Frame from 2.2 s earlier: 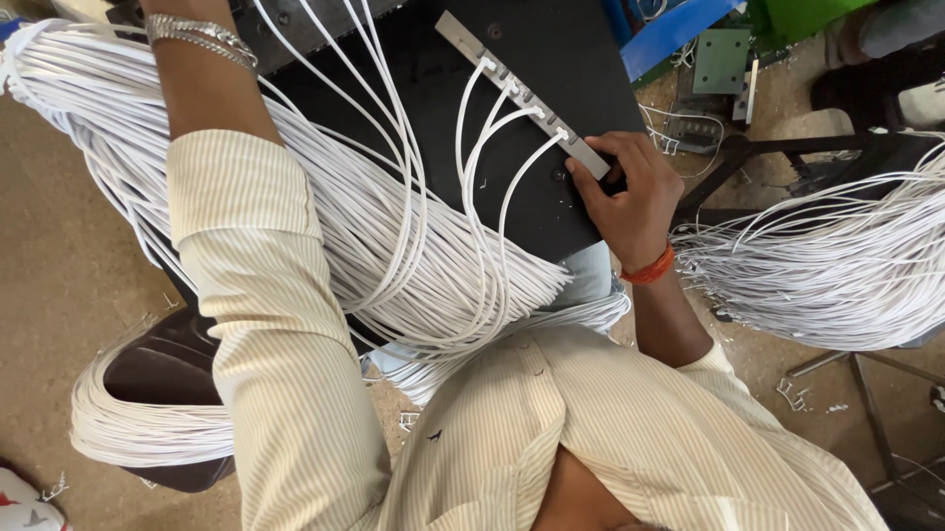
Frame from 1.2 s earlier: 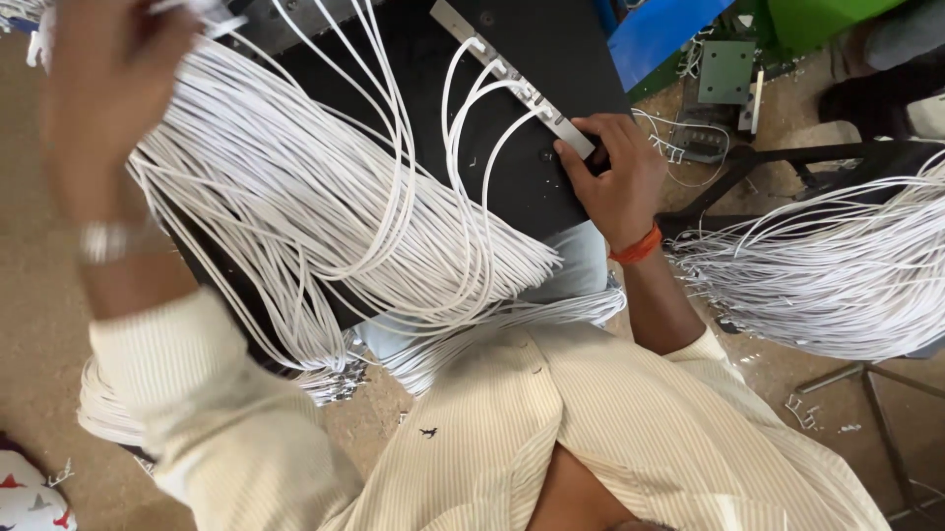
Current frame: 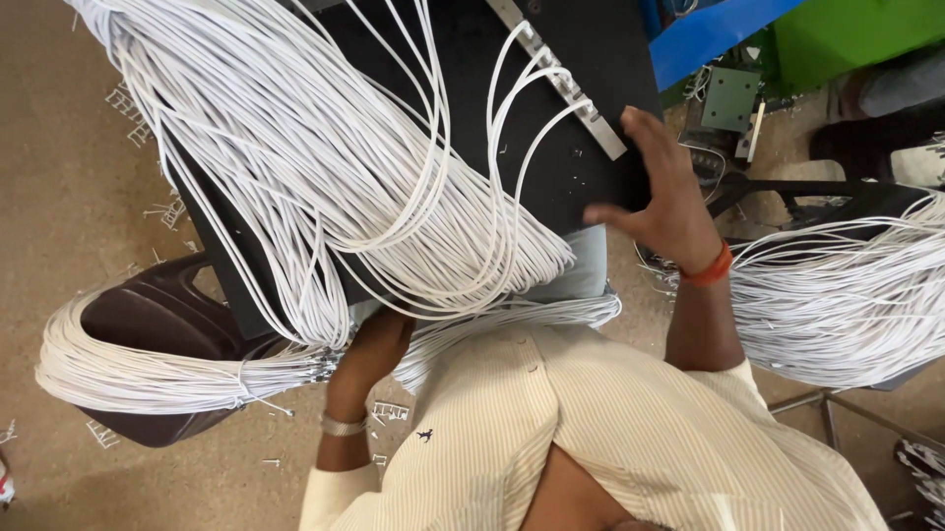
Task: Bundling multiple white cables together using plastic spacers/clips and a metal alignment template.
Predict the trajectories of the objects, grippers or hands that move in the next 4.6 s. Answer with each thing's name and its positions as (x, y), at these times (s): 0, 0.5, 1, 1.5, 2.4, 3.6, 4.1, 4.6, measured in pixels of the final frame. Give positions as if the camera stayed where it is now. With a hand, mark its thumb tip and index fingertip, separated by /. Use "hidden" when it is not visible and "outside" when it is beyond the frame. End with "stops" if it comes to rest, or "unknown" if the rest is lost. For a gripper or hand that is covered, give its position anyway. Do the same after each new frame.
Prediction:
left hand: (409, 323)/(410, 311) (375, 156)/(371, 131) (416, 22)/(353, 62) (422, 31)/(363, 73) (420, 31)/(369, 66) (420, 31)/(378, 57) stops
right hand: (588, 213)/(621, 117) (579, 135)/(589, 96) (579, 137)/(589, 96) (571, 132)/(583, 95) (574, 131)/(586, 95) stops

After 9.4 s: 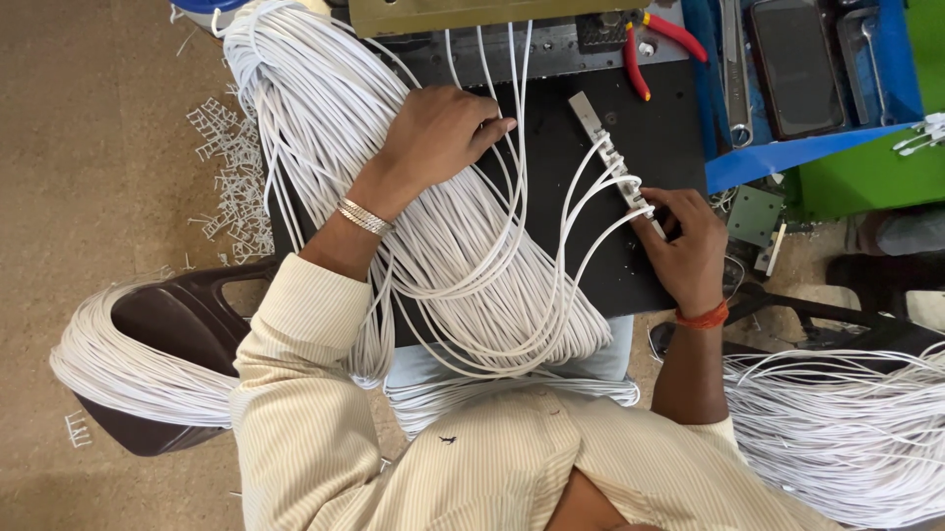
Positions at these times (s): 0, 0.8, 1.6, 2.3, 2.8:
left hand: (508, 127)/(481, 133) (479, 78)/(450, 38) (513, 62)/(508, 53) (475, 45)/(498, 47) (499, 53)/(515, 74)

